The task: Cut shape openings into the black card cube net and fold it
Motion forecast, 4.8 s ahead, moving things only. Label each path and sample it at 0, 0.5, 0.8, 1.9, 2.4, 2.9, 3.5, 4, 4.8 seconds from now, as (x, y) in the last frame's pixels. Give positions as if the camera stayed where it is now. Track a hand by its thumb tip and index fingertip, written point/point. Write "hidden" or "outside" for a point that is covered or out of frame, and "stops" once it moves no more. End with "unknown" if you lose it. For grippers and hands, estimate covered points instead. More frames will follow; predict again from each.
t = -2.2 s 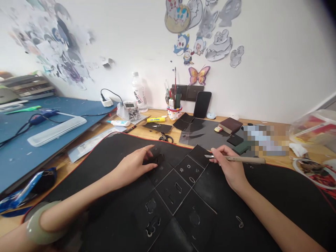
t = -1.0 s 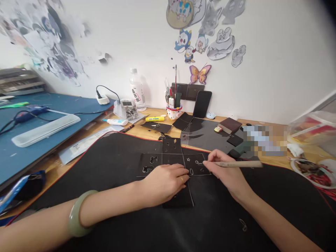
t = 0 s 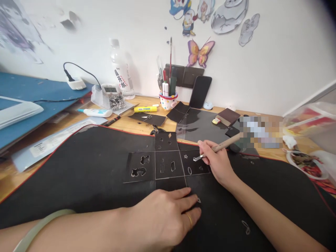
black card cube net: (173, 167) (175, 167) (176, 166) (172, 178) (179, 173) (195, 175) (186, 174) (188, 175) (191, 178)
beige craft knife: (219, 147) (244, 142) (253, 146) (222, 155) (227, 148) (252, 144) (269, 140) (230, 156) (221, 142)
left hand: (191, 228)/(203, 213) (181, 172)/(176, 147) (181, 177)/(182, 146) (178, 165)/(178, 145) (184, 154)/(181, 135) (195, 154)/(181, 151) (170, 147)/(169, 137) (169, 164)/(171, 155) (189, 183)/(196, 176)
right hand: (200, 142)/(204, 156) (219, 137)/(226, 146) (230, 132)/(226, 137) (203, 148)/(210, 144) (208, 139)/(218, 137) (228, 130)/(237, 127) (240, 123)/(224, 126) (213, 152)/(210, 151) (200, 148)/(207, 149)

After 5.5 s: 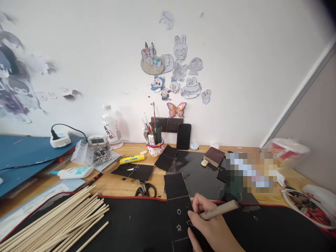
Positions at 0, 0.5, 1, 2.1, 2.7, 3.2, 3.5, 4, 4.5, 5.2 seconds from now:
black card cube net: (182, 228) (183, 250) outside (171, 212) (168, 226) (167, 224) (167, 225) (166, 225) stops
beige craft knife: (214, 212) (217, 206) (215, 203) (227, 207) (251, 218) (218, 208) (221, 213) (218, 209) stops
right hand: (191, 213)/(200, 216) (186, 208)/(195, 216) (191, 211)/(200, 211) (204, 195)/(214, 196) (211, 204)/(208, 221) (191, 215)/(200, 216) (192, 215)/(203, 219) (190, 216)/(200, 218) (189, 211)/(201, 218) (189, 212)/(200, 217)

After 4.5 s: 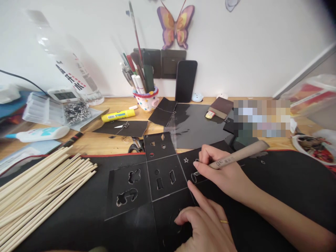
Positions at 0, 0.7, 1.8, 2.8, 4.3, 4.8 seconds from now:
beige craft knife: (234, 157) (234, 158) (243, 167) stops
left hand: (209, 214)/(204, 194) (207, 213)/(202, 195) (205, 218)/(202, 200) (210, 217)/(206, 197) (208, 216)/(209, 204) (207, 224)/(232, 238)
right hand: (196, 162)/(211, 169) (195, 163)/(209, 168) (201, 168)/(212, 172) (203, 170)/(214, 172) (202, 169)/(214, 172) (202, 171)/(216, 174)

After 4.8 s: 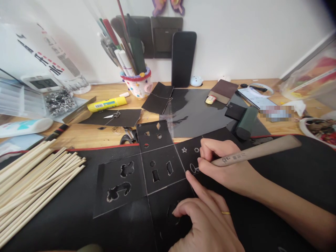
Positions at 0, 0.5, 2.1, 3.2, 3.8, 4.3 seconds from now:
black card cube net: (165, 169) (165, 169) (171, 178) (186, 214) (183, 210) (184, 210)
beige craft knife: (251, 153) (248, 150) (241, 149) (229, 146) (239, 148) (240, 150)
left hand: (207, 213)/(232, 226) (209, 218)/(226, 220) (195, 163)/(190, 166) (200, 199)/(206, 155) (197, 201)/(209, 153) (196, 201)/(209, 152)

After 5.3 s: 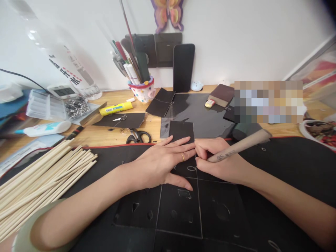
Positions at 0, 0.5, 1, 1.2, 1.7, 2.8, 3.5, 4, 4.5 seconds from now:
black card cube net: (180, 201) (180, 202) (180, 196) (191, 199) (221, 202) (220, 196) (219, 197) (219, 195) (221, 181)
beige craft knife: (234, 148) (230, 149) (222, 148) (222, 148) (222, 145) (241, 154) (243, 154) (238, 150) (230, 149)
right hand: (201, 159)/(212, 159) (201, 162)/(210, 161) (199, 164)/(210, 163) (199, 165)/(211, 165) (197, 166)/(209, 162) (200, 162)/(215, 163) stops

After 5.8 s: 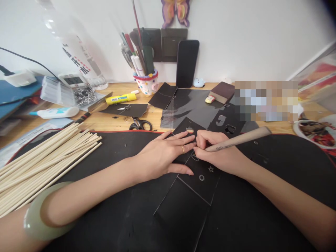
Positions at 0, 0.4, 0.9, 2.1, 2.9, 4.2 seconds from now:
black card cube net: (206, 150) (205, 150) hidden (208, 149) (209, 145) (192, 146)
beige craft knife: (234, 141) (237, 142) (241, 142) (241, 144) (231, 144) (239, 148)
right hand: (200, 150)/(210, 150) (201, 150)/(211, 150) (202, 150)/(212, 151) (205, 151)/(216, 154) stops

